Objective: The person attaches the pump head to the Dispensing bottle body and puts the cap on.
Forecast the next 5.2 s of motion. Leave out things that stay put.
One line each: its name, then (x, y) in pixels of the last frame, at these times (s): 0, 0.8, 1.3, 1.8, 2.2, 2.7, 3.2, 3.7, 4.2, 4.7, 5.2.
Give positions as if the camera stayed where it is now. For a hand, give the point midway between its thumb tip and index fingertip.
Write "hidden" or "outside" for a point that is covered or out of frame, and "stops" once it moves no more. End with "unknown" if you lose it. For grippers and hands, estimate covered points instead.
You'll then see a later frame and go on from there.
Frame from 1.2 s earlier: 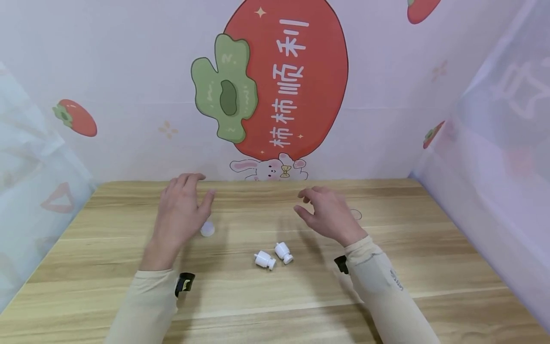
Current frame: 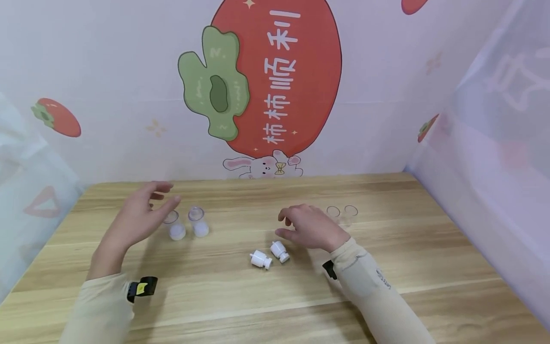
clear dispensing bottle body: (174, 226) (174, 226) (173, 225) (171, 222) (171, 216) (176, 210) (179, 211) (192, 208) (200, 206) (202, 206) (210, 209)
left hand: (170, 192) (173, 219) (174, 225) (172, 221) (172, 215) (177, 210) (181, 212) (196, 212) (203, 210) (207, 210) (214, 211)
right hand: (274, 230) (274, 232) (274, 234) (273, 236) (273, 239) (272, 240) (271, 241) (271, 242) (274, 251) stops

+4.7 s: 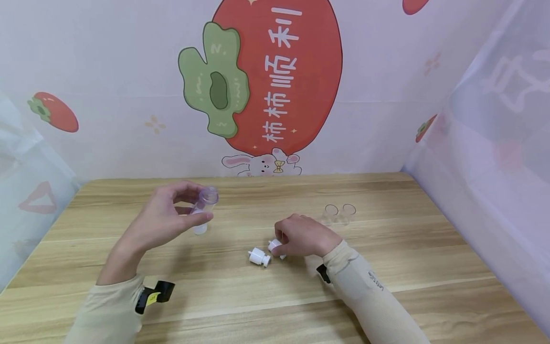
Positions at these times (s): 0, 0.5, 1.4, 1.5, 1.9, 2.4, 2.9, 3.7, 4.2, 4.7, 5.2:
clear dispensing bottle body: (203, 204) (210, 206) (227, 214) (228, 215) (234, 218) (243, 219) (249, 224) (248, 223) (245, 217) stops
white pump head: (277, 248) (277, 244) (281, 232) (284, 229) (286, 220) (289, 216) (289, 216) (289, 212) (288, 210) (285, 211) (283, 209)
left hand: (206, 207) (213, 209) (230, 219) (231, 219) (237, 222) (245, 223) (248, 229) (249, 226) (246, 219) stops
right hand: (274, 251) (273, 249) (276, 238) (278, 235) (280, 227) (282, 222) (282, 222) (283, 218) (281, 215) (278, 216) (275, 214)

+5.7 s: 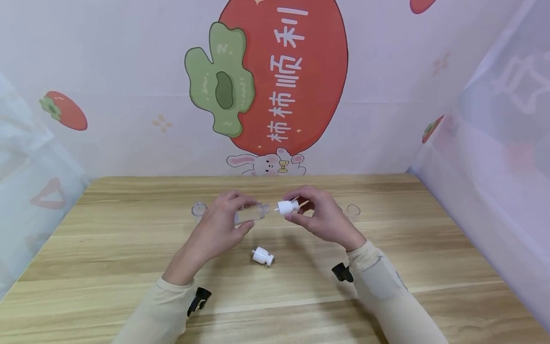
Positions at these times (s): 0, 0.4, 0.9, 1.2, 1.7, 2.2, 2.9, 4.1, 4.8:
clear dispensing bottle body: (250, 213) (251, 216) (252, 217) (254, 218) stops
left hand: (251, 216) (251, 218) (252, 220) (253, 221) (256, 221) (257, 223) stops

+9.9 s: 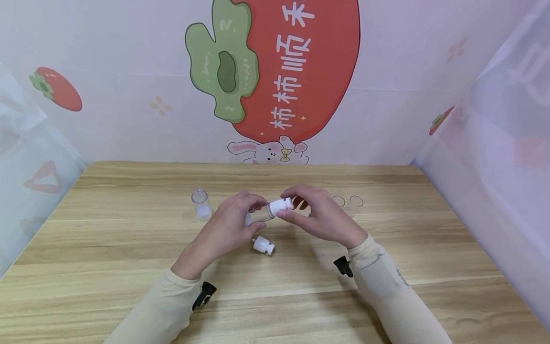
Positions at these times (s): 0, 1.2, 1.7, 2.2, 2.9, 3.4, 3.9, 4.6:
right hand: (275, 209) (275, 212) (274, 212) (273, 213) (272, 212) (273, 210) (282, 209) (305, 196)

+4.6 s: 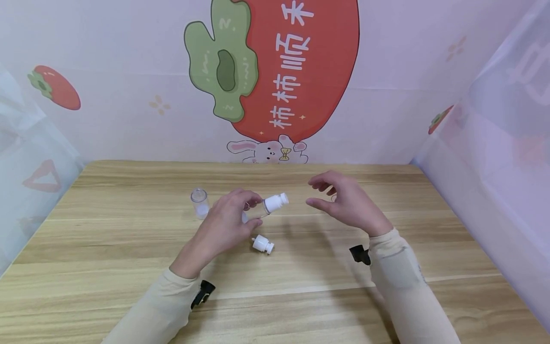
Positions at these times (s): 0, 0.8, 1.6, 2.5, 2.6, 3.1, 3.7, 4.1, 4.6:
right hand: (305, 195) (327, 189) (333, 194) (330, 198) (330, 197) (329, 202) (329, 203) (331, 201) (330, 197)

